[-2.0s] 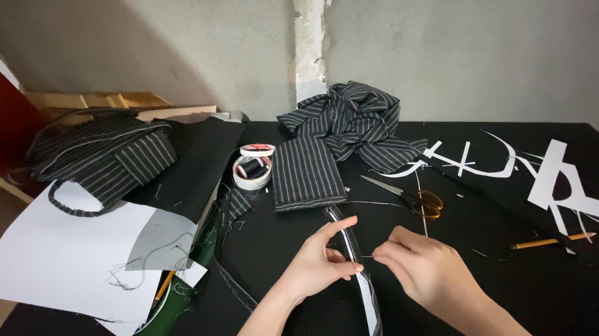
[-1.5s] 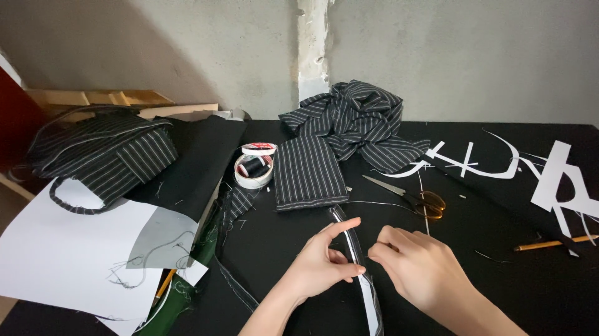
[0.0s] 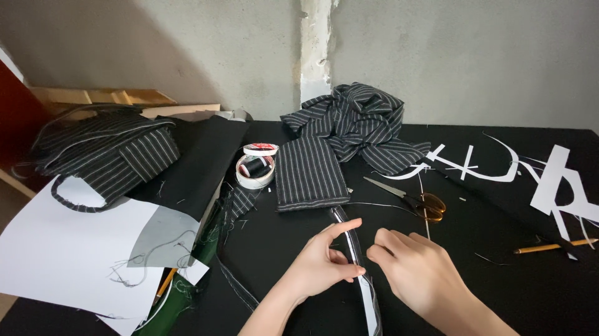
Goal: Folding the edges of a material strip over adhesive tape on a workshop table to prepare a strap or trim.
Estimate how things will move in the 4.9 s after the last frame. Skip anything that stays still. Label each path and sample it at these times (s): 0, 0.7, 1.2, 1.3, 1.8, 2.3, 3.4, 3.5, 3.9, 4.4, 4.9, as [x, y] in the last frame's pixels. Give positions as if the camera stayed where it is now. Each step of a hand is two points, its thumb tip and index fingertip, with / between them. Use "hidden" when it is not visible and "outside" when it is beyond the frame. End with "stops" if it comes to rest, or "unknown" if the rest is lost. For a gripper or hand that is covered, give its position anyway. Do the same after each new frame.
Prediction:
left hand: [364, 273]/[363, 222] [352, 269]/[365, 226] [356, 270]/[373, 230] [355, 272]/[374, 232] [354, 265]/[361, 218] [358, 265]/[367, 216] [364, 271]/[367, 209] stops
right hand: [391, 255]/[384, 263] [369, 265]/[362, 270] [375, 265]/[364, 267] [376, 266]/[365, 269] [365, 260]/[370, 261] [364, 252]/[366, 257] [398, 235]/[395, 234] [412, 232]/[407, 229] [447, 227]/[444, 224] [505, 226]/[501, 226] [518, 228]/[517, 222]

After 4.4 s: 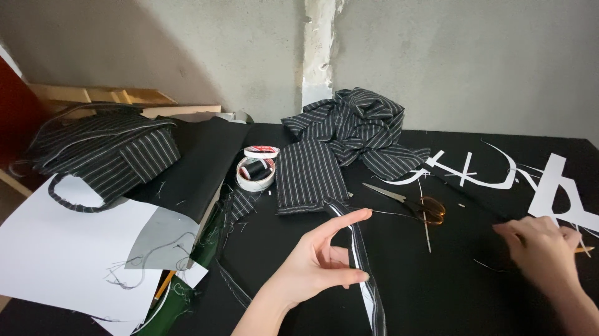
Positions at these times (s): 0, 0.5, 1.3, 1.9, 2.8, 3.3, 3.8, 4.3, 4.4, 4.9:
pinstriped fabric strip with white tape: [364, 275] [363, 274] [366, 275] [367, 279] [366, 288] [368, 291] [368, 294] [366, 294] [366, 292] [375, 284]
left hand: [366, 280]/[370, 213] [366, 280]/[370, 214] [367, 280]/[371, 215] [368, 282]/[373, 220] [365, 285]/[370, 236] [365, 286]/[369, 241] [365, 289]/[369, 244] [364, 289]/[367, 243] [365, 286]/[367, 240] [373, 282]/[377, 223]
right hand: [502, 232]/[498, 232] [515, 233]/[514, 228] [385, 269]/[373, 264] [372, 274]/[362, 279] [369, 281]/[362, 289] [369, 282]/[360, 292] [367, 287]/[362, 287] [370, 284]/[369, 277] [371, 284]/[372, 275] [375, 281]/[367, 283]

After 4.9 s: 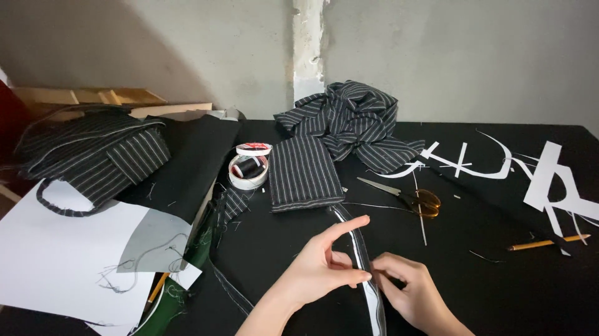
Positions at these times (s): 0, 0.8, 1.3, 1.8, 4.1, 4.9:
pinstriped fabric strip with white tape: [369, 279] [366, 281] [366, 289] [367, 292] [363, 283] [364, 285]
left hand: [366, 277]/[370, 217] [366, 279]/[369, 222] [364, 284]/[367, 237] [362, 285]/[366, 241] [361, 278]/[358, 226] [365, 278]/[361, 224]
right hand: [369, 275]/[361, 277] [370, 272]/[362, 276] [368, 278]/[360, 281] [367, 278]/[361, 283] [498, 239]/[471, 231] [382, 263]/[385, 273]

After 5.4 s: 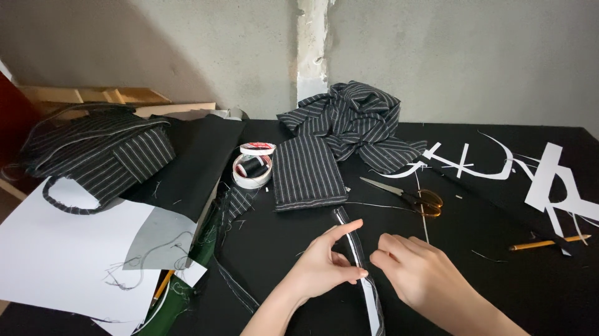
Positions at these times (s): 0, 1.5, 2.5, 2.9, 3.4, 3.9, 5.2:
pinstriped fabric strip with white tape: [366, 282] [364, 279] [369, 266] [366, 263] [369, 272] [372, 264] [346, 243]
left hand: [367, 276]/[364, 224] [359, 267]/[362, 215] [363, 256]/[356, 200] [360, 251]/[350, 194] [369, 271]/[371, 211] [373, 264]/[375, 243] [340, 223]/[338, 198]
right hand: [385, 262]/[385, 268] [368, 265]/[368, 263] [378, 273]/[376, 273] [376, 269]/[366, 273] [378, 246]/[373, 241] [373, 235]/[377, 237] [360, 298]/[349, 289]

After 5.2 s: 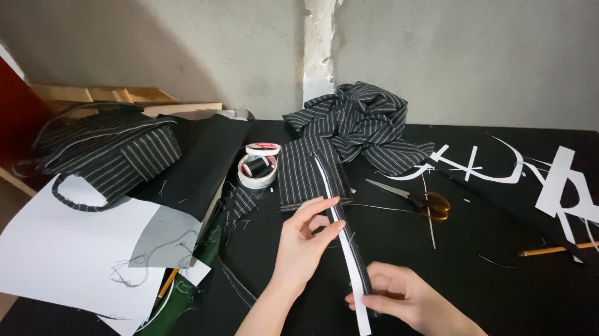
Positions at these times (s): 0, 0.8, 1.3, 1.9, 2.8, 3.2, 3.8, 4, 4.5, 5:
pinstriped fabric strip with white tape: [347, 245] [332, 229] [335, 229] [331, 227] [362, 249] [363, 248] [361, 246] [360, 247] [368, 253] [376, 264]
left hand: [342, 225]/[339, 199] [322, 211]/[316, 188] [333, 218]/[319, 185] [332, 217]/[317, 184] [368, 247]/[360, 209] [372, 252]/[360, 206] [368, 250]/[360, 206] [368, 249]/[360, 207] [374, 257]/[371, 215] [383, 266]/[383, 226]
right hand: [360, 301]/[350, 292] [375, 266]/[348, 267] [363, 278]/[354, 250] [363, 287]/[356, 281] [369, 276]/[366, 281] [368, 276]/[369, 280] [364, 281]/[366, 283] [363, 282]/[367, 283] [379, 268]/[377, 255] [388, 258]/[384, 269]

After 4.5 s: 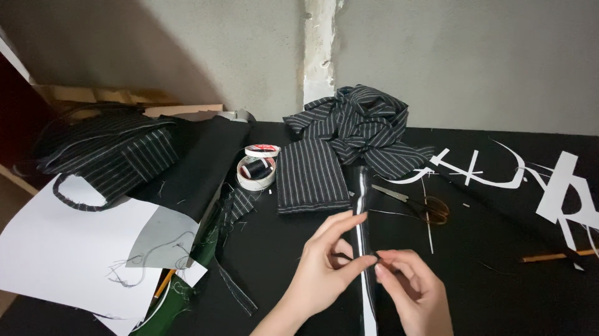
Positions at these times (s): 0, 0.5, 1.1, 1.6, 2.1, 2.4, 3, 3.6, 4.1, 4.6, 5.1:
pinstriped fabric strip with white tape: [365, 257] [373, 268] [372, 261] [377, 270] [377, 269] [379, 272] [379, 274] [363, 262] [359, 261] [354, 262] [360, 262]
left hand: [371, 261]/[369, 219] [380, 270]/[380, 230] [379, 272]/[376, 223] [383, 283]/[384, 235] [384, 285]/[386, 236] [386, 286]/[388, 238] [386, 291]/[389, 238] [369, 278]/[369, 221] stops
right hand: [376, 272]/[375, 259] [386, 262]/[381, 273] [430, 235]/[423, 253] [390, 266]/[383, 257] [388, 265]/[386, 256] [387, 262]/[384, 253] [392, 259]/[387, 262] [443, 239]/[437, 233] [486, 238]/[478, 234] [515, 242]/[509, 238] [466, 245]/[456, 236]

